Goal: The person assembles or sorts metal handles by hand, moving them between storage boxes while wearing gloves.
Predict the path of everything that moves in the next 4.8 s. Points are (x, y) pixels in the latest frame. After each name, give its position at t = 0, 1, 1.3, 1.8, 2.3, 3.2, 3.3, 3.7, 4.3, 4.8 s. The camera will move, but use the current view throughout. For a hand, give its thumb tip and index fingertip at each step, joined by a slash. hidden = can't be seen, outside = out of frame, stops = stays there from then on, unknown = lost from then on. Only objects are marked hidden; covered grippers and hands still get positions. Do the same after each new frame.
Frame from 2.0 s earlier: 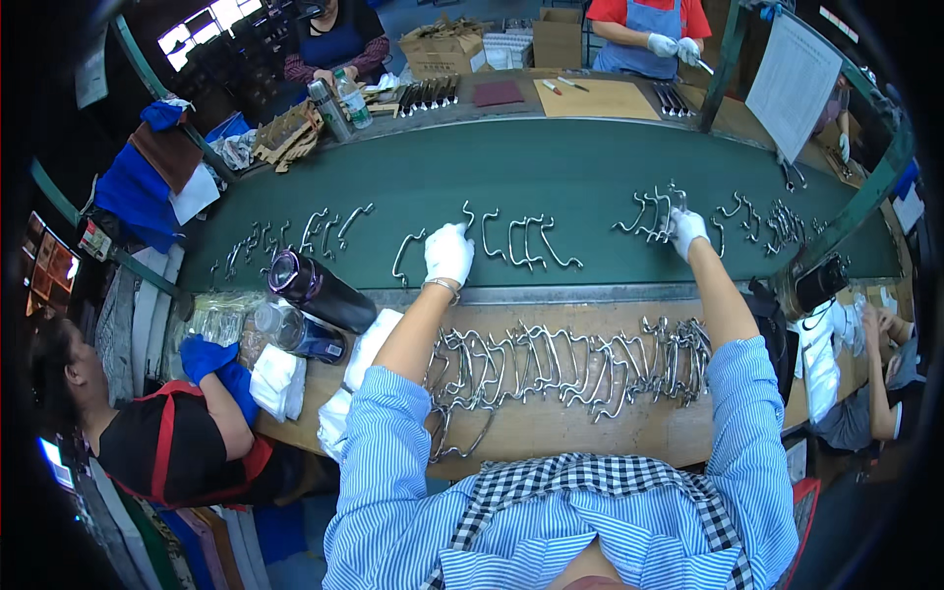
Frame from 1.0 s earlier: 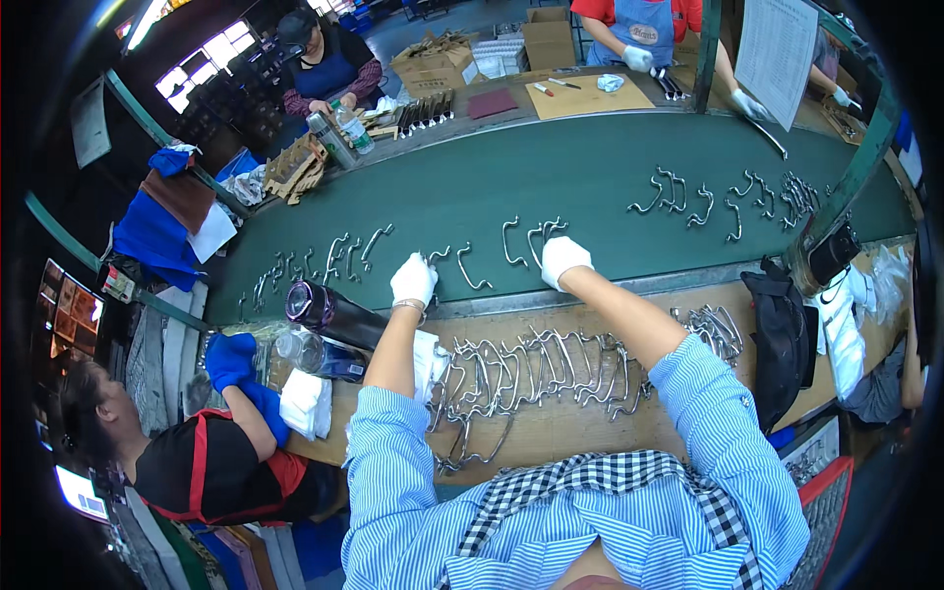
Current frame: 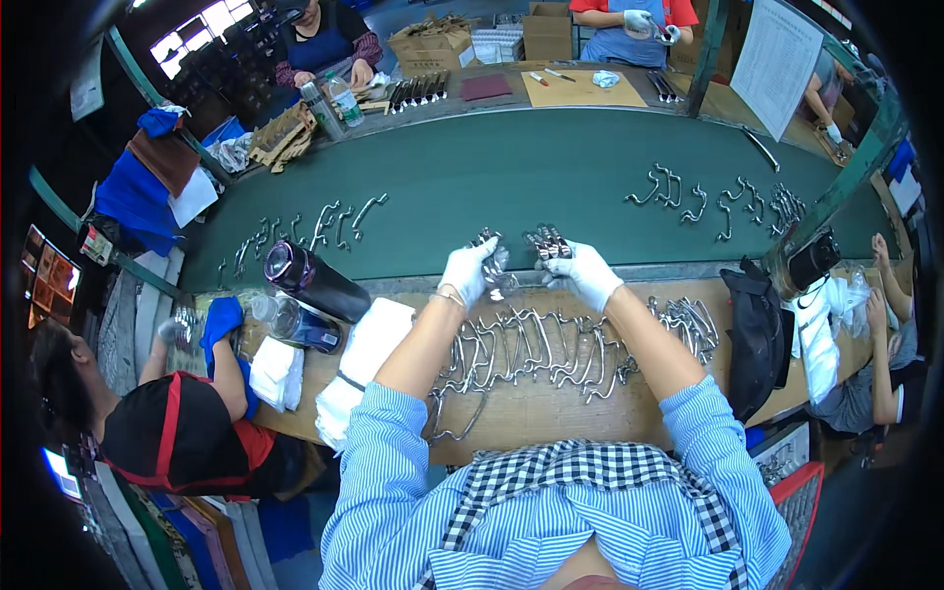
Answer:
bunch of curved chrome handles: (522, 255) (561, 303) (566, 307) (551, 298) (543, 301) (540, 303) (540, 304) (538, 302) (538, 303) (555, 323)
left hand: (501, 245)/(502, 243) (521, 263)/(569, 265) (517, 261)/(582, 269) (495, 262)/(559, 258) (482, 253)/(559, 256) (514, 289)/(553, 262) (500, 270)/(553, 258) (486, 259)/(554, 258) (534, 304)/(562, 277) (546, 315)/(573, 304)
right hand: (551, 262)/(545, 252) (580, 344)/(583, 323) (577, 348)/(587, 311) (541, 381)/(532, 306) (573, 375)/(568, 357) (572, 374)/(562, 369) (571, 375)/(561, 370) (570, 367)/(555, 368) (592, 320)/(580, 332) (550, 281)/(553, 277)

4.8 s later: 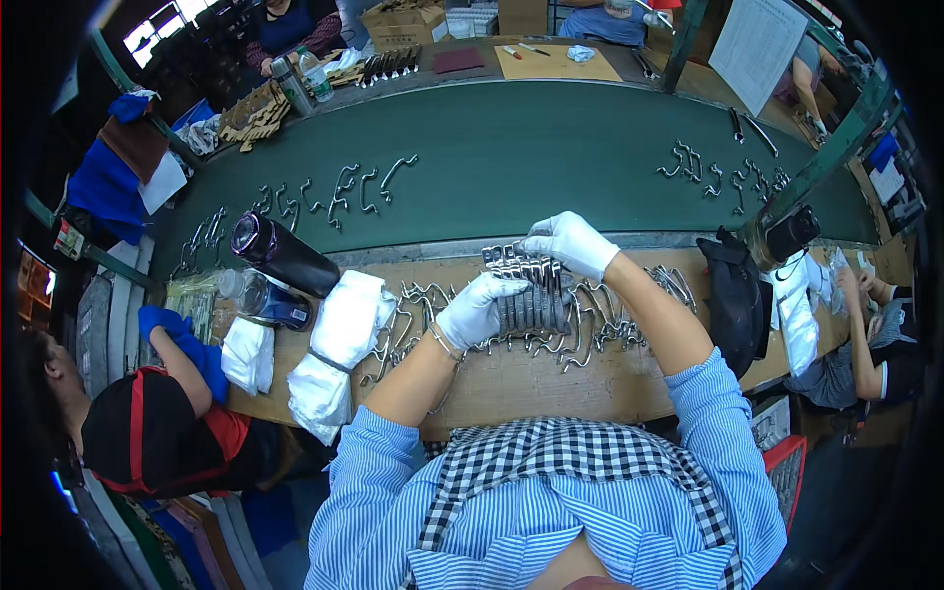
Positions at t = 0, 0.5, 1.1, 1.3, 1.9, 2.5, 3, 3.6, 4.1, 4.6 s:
bunch of curved chrome handles: (531, 291) (532, 289) (536, 300) (534, 301) (536, 309) (501, 269) (508, 271) (499, 263) (520, 275) (539, 288)
left hand: (523, 281)/(550, 271) (524, 282)/(551, 272) (527, 292)/(551, 282) (527, 292)/(551, 282) (531, 297)/(555, 287) (478, 234)/(509, 223) (482, 236)/(510, 223) (472, 228)/(502, 217) (532, 298)/(541, 272) (532, 340)/(545, 312)
right hand: (525, 247)/(528, 245) (535, 249)/(539, 253) (518, 254)/(527, 244) (517, 243)/(522, 239) (502, 249)/(511, 246) (556, 252)/(543, 248) (527, 310)/(516, 302) (524, 312)/(511, 317) (573, 249)/(499, 276) (549, 276)/(533, 279)

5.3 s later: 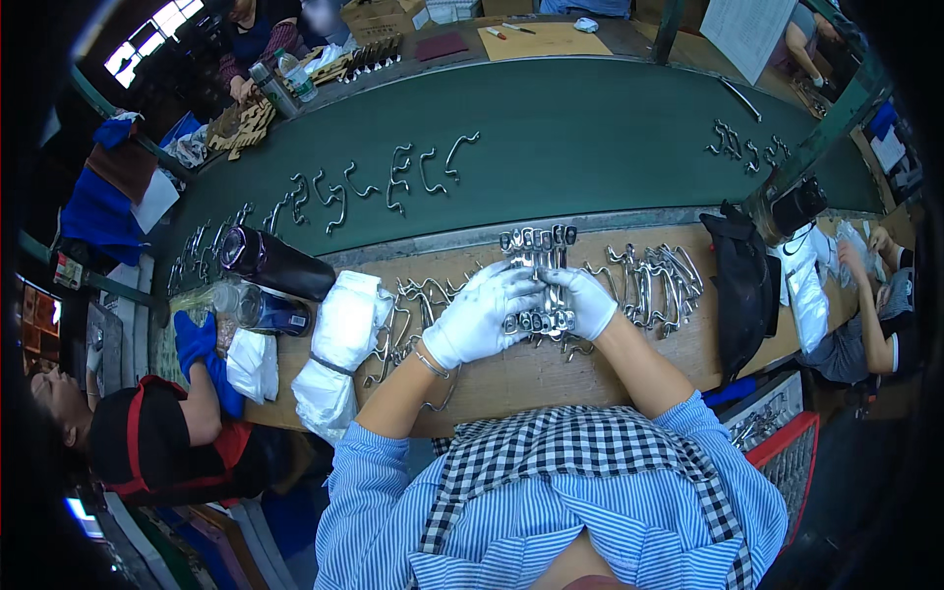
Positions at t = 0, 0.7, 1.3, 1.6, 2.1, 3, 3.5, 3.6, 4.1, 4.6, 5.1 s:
bunch of curved chrome handles: (538, 280) (540, 280) (552, 271) (584, 223) (636, 155) (666, 136) stops
bunch of curved chrome handles: (398, 174) (398, 174) (398, 174) (398, 174) (398, 174) (398, 174) (438, 164) (430, 165) (445, 153) (440, 154) (482, 149)
left hand: (529, 331)/(544, 297) (525, 331)/(540, 297) (524, 324)/(527, 302) (502, 318)/(498, 306) (486, 329)/(484, 315) (505, 209)/(500, 198) (399, 189)/(386, 185) (397, 194)/(382, 189) (403, 193)/(393, 193) (432, 168)/(417, 168) (471, 169)/(457, 165)

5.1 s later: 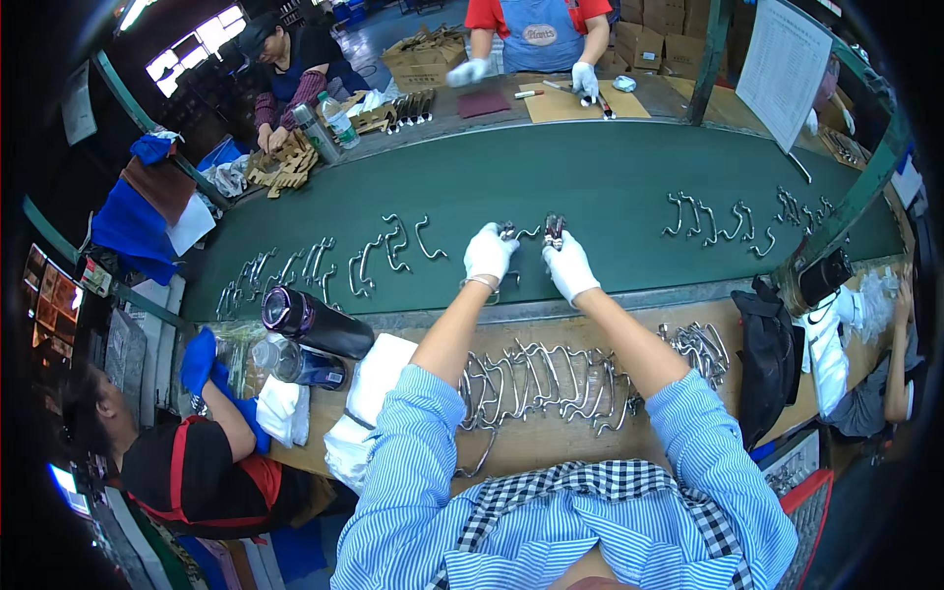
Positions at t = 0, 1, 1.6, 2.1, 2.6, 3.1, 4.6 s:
bunch of curved chrome handles: (531, 239) (559, 316) (573, 334) (569, 337) (566, 322) (573, 328) (558, 336)
left hand: (512, 240)/(499, 234) (526, 267)/(561, 265) (528, 270)/(587, 278) (524, 278)/(585, 278) (500, 278)/(559, 264) (506, 281)/(563, 272) (492, 270)/(567, 274)
right hand: (545, 249)/(546, 245) (574, 331)/(581, 315) (587, 352)/(594, 338) (555, 342)/(571, 283) (544, 376)/(545, 316) (536, 361)/(538, 291) (585, 279)/(586, 259)

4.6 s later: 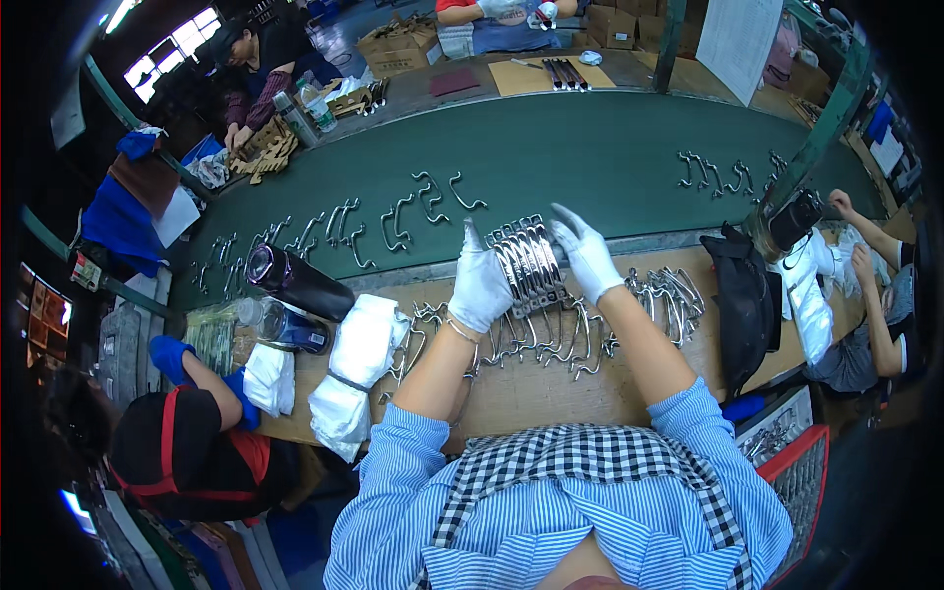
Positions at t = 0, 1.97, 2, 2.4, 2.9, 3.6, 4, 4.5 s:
bunch of curved chrome handles: (527, 263) (542, 281) (541, 282) (544, 289) (544, 293) (527, 271) (521, 255) (512, 251)
left hand: (466, 217)/(539, 220) (543, 265)/(567, 258) (543, 266)/(568, 259) (546, 272)/(571, 265) (548, 277)/(573, 269) (506, 233)/(544, 232) (478, 213)/(532, 215) (463, 212)/(519, 209)
right hand: (556, 224)/(557, 208) (533, 242)/(540, 241) (534, 241)/(540, 240) (529, 247)/(539, 250) (521, 254)/(529, 247) (551, 202)/(551, 213) (531, 299)/(528, 288) (540, 312)/(525, 296)

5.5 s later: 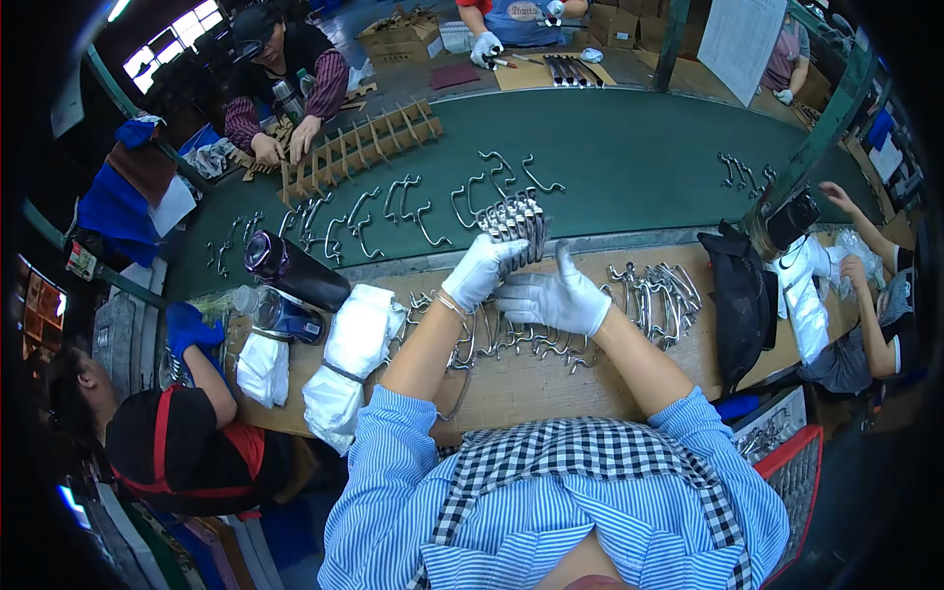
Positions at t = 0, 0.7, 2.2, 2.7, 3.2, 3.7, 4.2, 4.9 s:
bunch of curved chrome handles: (515, 232) (555, 267) (640, 199) (672, 179) (690, 178) stops
bunch of curved chrome handles: (487, 190) (487, 190) (512, 189) (515, 190) (530, 185) (545, 185) (550, 191) (555, 224)
left hand: (526, 242)/(539, 219) (554, 312)/(560, 296) (460, 229)/(445, 233) (467, 219)/(452, 217) (513, 210)/(492, 208) (499, 188)/(486, 186) (537, 196)/(528, 191) (532, 214)/(533, 214)
right hand: (567, 242)/(504, 280) (559, 258)/(545, 260) (645, 194)/(637, 191) (652, 173)/(657, 159) (561, 172)/(572, 169) (594, 166)/(602, 165) (575, 203)/(571, 194) (584, 228)/(579, 219)

